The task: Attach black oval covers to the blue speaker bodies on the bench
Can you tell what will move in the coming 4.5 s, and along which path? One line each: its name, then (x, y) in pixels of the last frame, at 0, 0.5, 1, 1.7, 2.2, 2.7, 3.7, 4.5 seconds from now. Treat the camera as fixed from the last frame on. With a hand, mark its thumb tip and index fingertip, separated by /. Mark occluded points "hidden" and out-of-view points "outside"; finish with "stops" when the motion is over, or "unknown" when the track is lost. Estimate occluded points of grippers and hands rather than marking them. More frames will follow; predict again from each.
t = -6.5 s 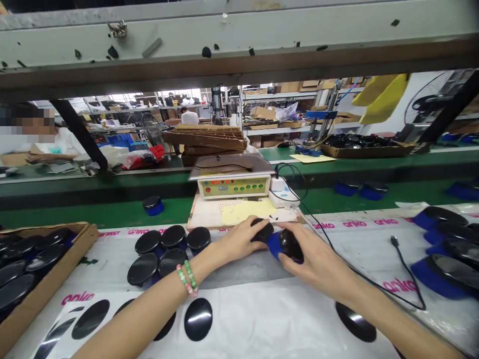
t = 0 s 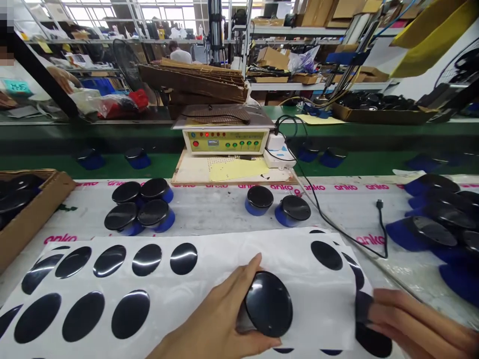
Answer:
blue speaker body: (259, 199) (259, 199) (259, 199) (259, 199) (259, 199) (259, 199) (259, 199) (232, 210)
blue speaker body: (266, 303) (244, 302) (233, 297) (233, 296) (232, 295) (231, 296) hidden (114, 160)
black oval cover: hidden hidden (276, 296) (224, 294) (222, 292) (220, 293) hidden hidden
left hand: (272, 347)/(261, 257) (242, 335)/(242, 264) (236, 330)/(229, 262) (239, 327)/(228, 262) stops

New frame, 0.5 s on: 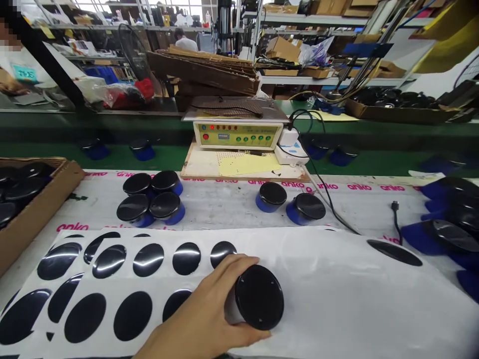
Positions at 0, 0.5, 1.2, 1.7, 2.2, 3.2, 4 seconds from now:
blue speaker body: (271, 196) (271, 196) (271, 196) (271, 196) (271, 196) (271, 196) (248, 205)
blue speaker body: (257, 297) (245, 291) (246, 291) (245, 290) (245, 291) hidden (128, 150)
black oval cover: hidden (294, 296) (233, 289) (231, 287) (230, 287) hidden hidden
left hand: (257, 330)/(256, 260) (251, 324)/(242, 257) (255, 321)/(243, 258) stops

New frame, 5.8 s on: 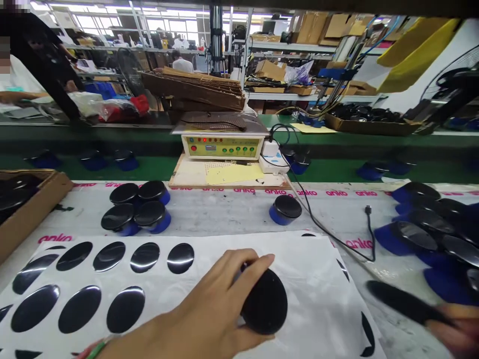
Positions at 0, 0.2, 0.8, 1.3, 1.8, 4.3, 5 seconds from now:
blue speaker body: (262, 300) (239, 295) (245, 294) (243, 296) (244, 296) (126, 155) (126, 155)
black oval cover: hidden (276, 285) (233, 289) (230, 289) (231, 288) hidden hidden
left hand: (262, 329)/(271, 256) (244, 334)/(232, 254) (241, 316)/(233, 262) (242, 315)/(233, 260) (243, 314)/(233, 258) unknown

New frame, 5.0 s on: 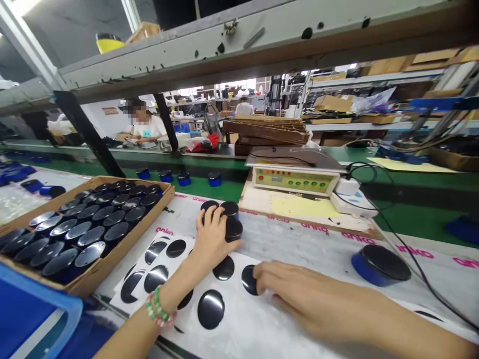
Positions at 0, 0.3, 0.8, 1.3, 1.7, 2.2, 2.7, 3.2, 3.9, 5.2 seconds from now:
blue speaker body: (231, 229) (218, 278) (223, 283) (250, 296) (249, 296) (251, 296) (247, 287) (216, 229) (192, 183) (192, 183)
blue speaker body: (229, 209) (229, 209) (229, 209) (229, 209) (229, 209) (229, 209) (229, 209) (229, 209) (187, 256) (252, 296)
black oval cover: (251, 279) (252, 288) (283, 267) (257, 295) (255, 296) (257, 297) (253, 290) hidden hidden hidden
black oval cover: (211, 309) (211, 309) (211, 309) (211, 309) (211, 309) (211, 309) (211, 309) (211, 309) (217, 317) (259, 296)
left hand: (238, 241)/(230, 221) (226, 275)/(211, 256) (240, 292)/(215, 262) (259, 315)/(242, 269) (259, 312)/(244, 271) (258, 315)/(243, 271) (252, 312)/(256, 275) (229, 183)/(227, 176) (188, 257)/(186, 243) (267, 317)/(244, 260)
right hand: (276, 300)/(256, 304) (268, 298)/(247, 290) (285, 270)/(289, 272) (256, 266)/(266, 286) (253, 269)/(264, 287) (257, 273)/(263, 286) (266, 267)/(280, 274) (260, 321)/(261, 315) (231, 330)/(215, 320) (259, 270)/(271, 291)

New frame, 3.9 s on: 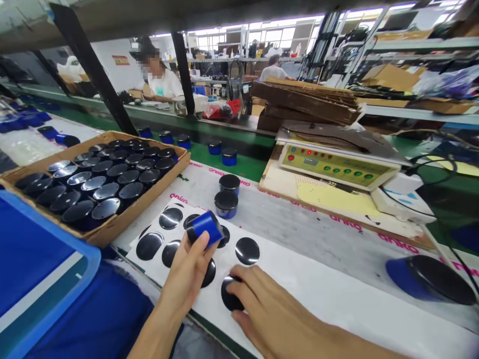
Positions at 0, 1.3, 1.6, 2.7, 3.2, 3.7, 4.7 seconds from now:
blue speaker body: (205, 230) (277, 286) (277, 285) (277, 284) (272, 278) (237, 158) (221, 160)
blue speaker body: (226, 204) (226, 204) (226, 204) (226, 204) (226, 204) (226, 204) (218, 230)
black oval cover: (232, 293) (282, 286) (281, 286) (281, 287) (271, 284) hidden hidden
black oval cover: (248, 250) (248, 250) (248, 250) (248, 250) (248, 250) (248, 250) (260, 257)
left hand: (209, 233)/(204, 217) (288, 308)/(269, 246) (288, 304)/(271, 247) (291, 301)/(272, 249) (274, 292)/(285, 255) (246, 156)/(241, 151) (217, 231)/(209, 216)
right hand: (249, 312)/(233, 299) (293, 263)/(303, 287) (290, 265)/(302, 286) (286, 266)/(302, 289) (299, 267)/(321, 274) unknown

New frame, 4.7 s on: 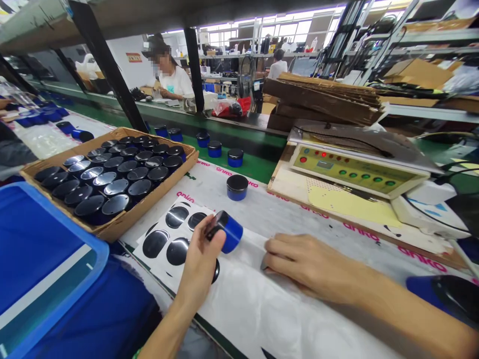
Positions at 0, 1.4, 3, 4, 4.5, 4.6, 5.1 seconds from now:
blue speaker body: (225, 231) (275, 283) (238, 158) stops
blue speaker body: (237, 186) (237, 186) (216, 201) (274, 292) (276, 297) stops
black oval cover: (267, 263) (279, 284) hidden hidden hidden hidden hidden
black oval cover: (214, 270) (214, 270) (214, 270) (256, 284) (278, 292) (277, 292) (275, 289)
left hand: (223, 232)/(215, 216) (283, 313)/(273, 256) (229, 201)/(219, 183) (276, 310)/(273, 251) (287, 329)/(270, 249) (285, 327)/(271, 249) (287, 321)/(270, 247)
right hand: (275, 268)/(266, 272) (288, 267)/(298, 282) (293, 325)/(289, 318) unknown

